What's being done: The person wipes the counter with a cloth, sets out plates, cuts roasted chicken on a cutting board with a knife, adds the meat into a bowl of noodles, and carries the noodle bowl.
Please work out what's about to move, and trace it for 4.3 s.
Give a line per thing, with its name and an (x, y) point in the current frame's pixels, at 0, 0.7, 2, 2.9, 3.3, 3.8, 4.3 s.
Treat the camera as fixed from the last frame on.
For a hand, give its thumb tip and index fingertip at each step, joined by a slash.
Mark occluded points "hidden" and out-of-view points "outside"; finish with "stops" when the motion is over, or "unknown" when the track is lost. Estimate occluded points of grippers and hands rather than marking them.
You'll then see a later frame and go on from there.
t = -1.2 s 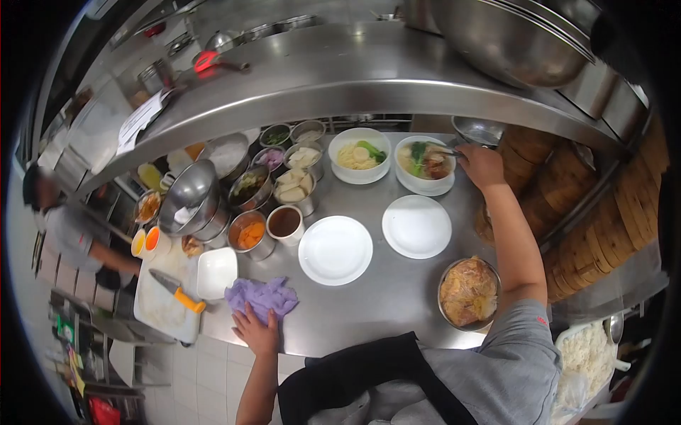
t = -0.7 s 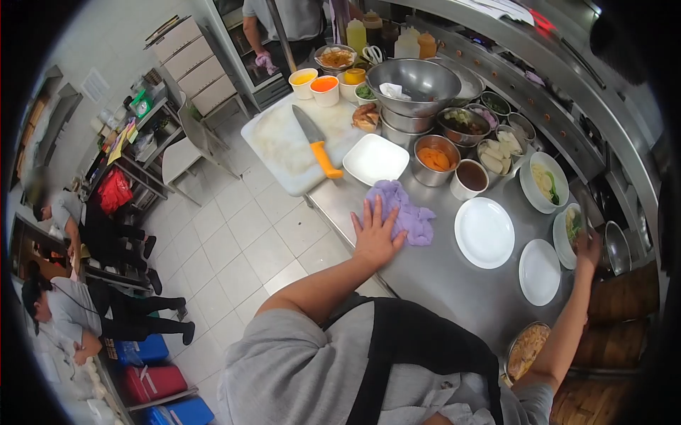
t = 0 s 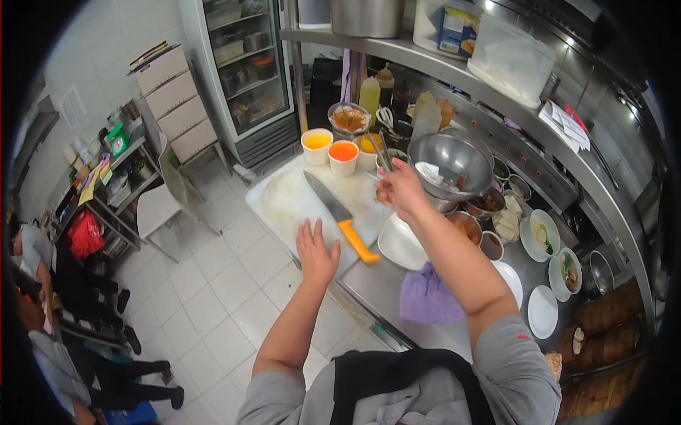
white bowl of noodle soup with chicken and greens: (568, 272) (568, 272) (560, 280) (574, 272) (524, 296) (276, 373) (144, 353)
white underplate: (557, 279) (557, 279) (551, 289) (564, 291) (509, 327) (298, 394) hidden
left hand: (335, 238)/(320, 218) (335, 243)/(323, 227) (564, 258)/(559, 261) (572, 253)/(566, 255) (504, 297)/(494, 285) (227, 399)/(223, 373) (131, 383)/(134, 374)
right hand: (384, 169)/(389, 157) (339, 216)/(335, 214) (585, 273)/(577, 272) (596, 261)/(587, 257) (559, 278)/(544, 275) (309, 339)/(292, 336) (136, 313)/(137, 314)

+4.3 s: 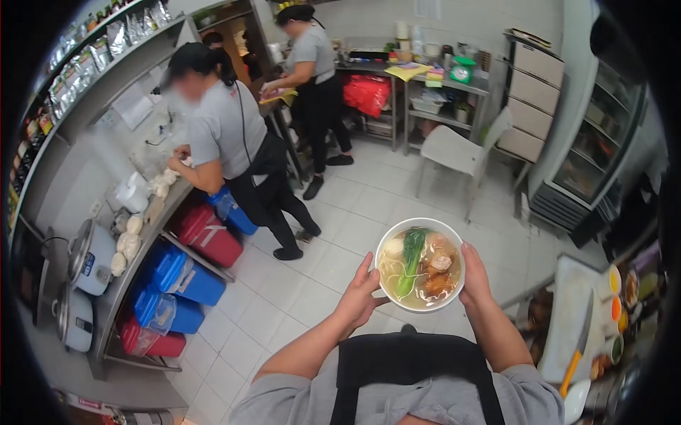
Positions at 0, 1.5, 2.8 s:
white bowl of noodle soup with chicken and greens: (420, 265) (321, 98) (262, 100)
white underplate: hidden (334, 110) (273, 106)
left hand: (378, 267)/(372, 254) (308, 115)/(302, 121) (254, 111)/(250, 118)
right hand: (466, 242)/(454, 237) (325, 97)/(321, 102) (263, 98)/(261, 103)

